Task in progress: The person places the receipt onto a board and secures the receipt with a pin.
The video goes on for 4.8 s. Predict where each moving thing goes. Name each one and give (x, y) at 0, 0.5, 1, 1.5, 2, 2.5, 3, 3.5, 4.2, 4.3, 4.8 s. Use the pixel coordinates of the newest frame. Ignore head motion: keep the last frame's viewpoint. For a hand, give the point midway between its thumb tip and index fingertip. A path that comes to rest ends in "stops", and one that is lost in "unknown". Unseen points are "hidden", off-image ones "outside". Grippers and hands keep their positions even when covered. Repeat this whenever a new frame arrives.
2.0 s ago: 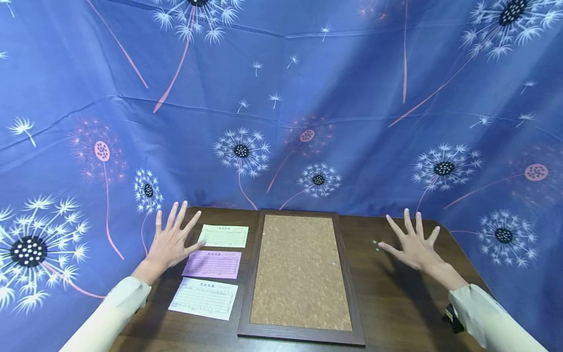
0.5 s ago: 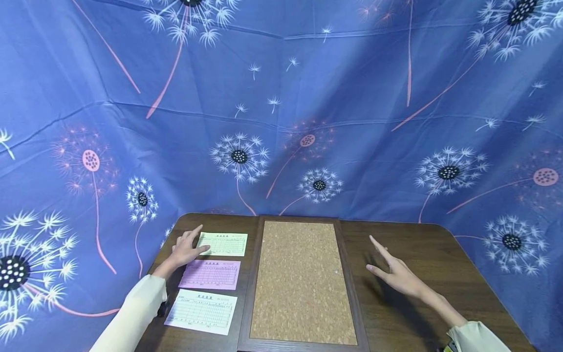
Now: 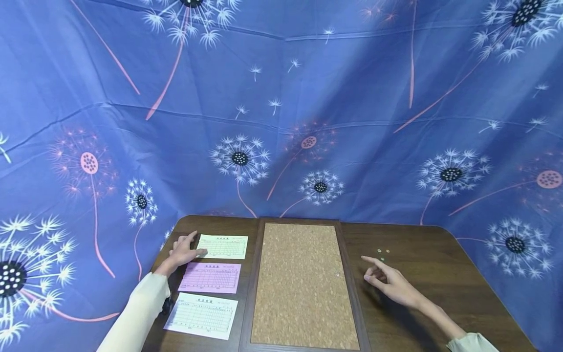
light green receipt: (222, 246) (222, 246) (221, 247) (220, 247) (220, 240) (224, 234) (236, 231) (242, 225) (257, 218) (259, 218) (270, 221)
left hand: (204, 242) (206, 243) (205, 245) (202, 247) (199, 241) (204, 237) (216, 233) (220, 228) (232, 223) (235, 223) (244, 224)
right hand: (371, 269) (367, 277) (363, 283) (361, 283) (362, 283) (364, 278) (357, 274) (358, 274) (348, 264) (344, 262) (331, 255)

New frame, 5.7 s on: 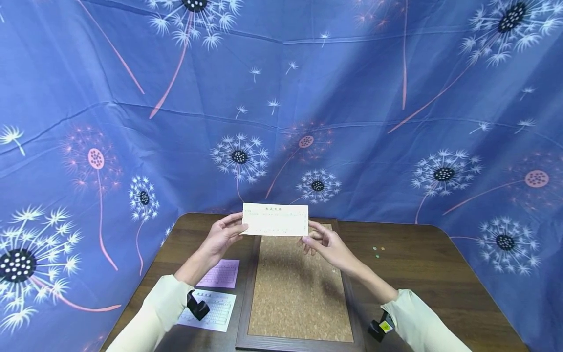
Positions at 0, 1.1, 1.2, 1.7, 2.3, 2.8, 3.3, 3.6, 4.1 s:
light green receipt: (275, 219) (292, 218) (293, 218) (295, 220) (296, 221) (297, 227) (298, 236) (299, 242) (297, 243)
left hand: (250, 222) (262, 220) (264, 220) (268, 221) (274, 225) (278, 230) (281, 239) (282, 243) (281, 245)
right hand: (309, 232) (327, 223) (327, 224) (328, 225) (327, 227) (329, 233) (330, 241) (329, 246) (328, 247)

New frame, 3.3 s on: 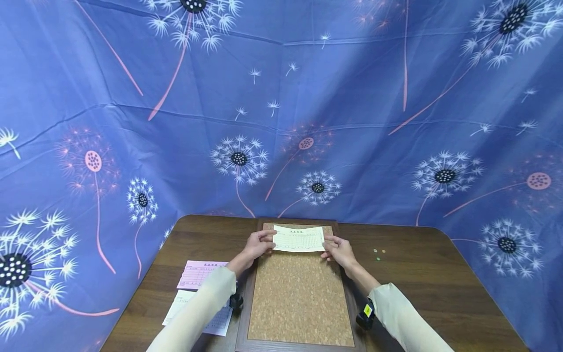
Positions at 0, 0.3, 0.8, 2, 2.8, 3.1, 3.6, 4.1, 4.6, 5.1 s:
right hand: (330, 243) (329, 248) (328, 249) (329, 254) (346, 259) (353, 259) (362, 258) (377, 260) (385, 265) (386, 265)

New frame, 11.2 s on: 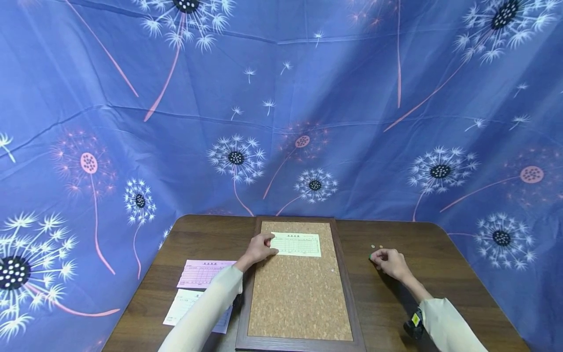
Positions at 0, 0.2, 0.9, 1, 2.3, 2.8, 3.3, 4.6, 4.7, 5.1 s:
green thumbtack: (370, 258) (368, 256) (360, 253) (357, 253) (336, 242) (325, 239) (312, 241) (304, 250) stops
right hand: (380, 262) (377, 260) (367, 256) (366, 256) (344, 246) (332, 244) (319, 245) (311, 253) stops

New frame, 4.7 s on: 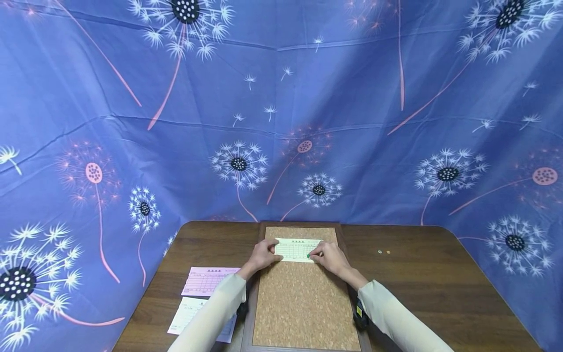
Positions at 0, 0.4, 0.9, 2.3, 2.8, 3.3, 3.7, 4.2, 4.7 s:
green thumbtack: (308, 255) (308, 256) (307, 256) (307, 254) (307, 246) (305, 241) (302, 239) stops
right hand: (316, 259) (313, 259) (313, 259) (314, 259) (312, 248) (311, 244) (308, 240) stops

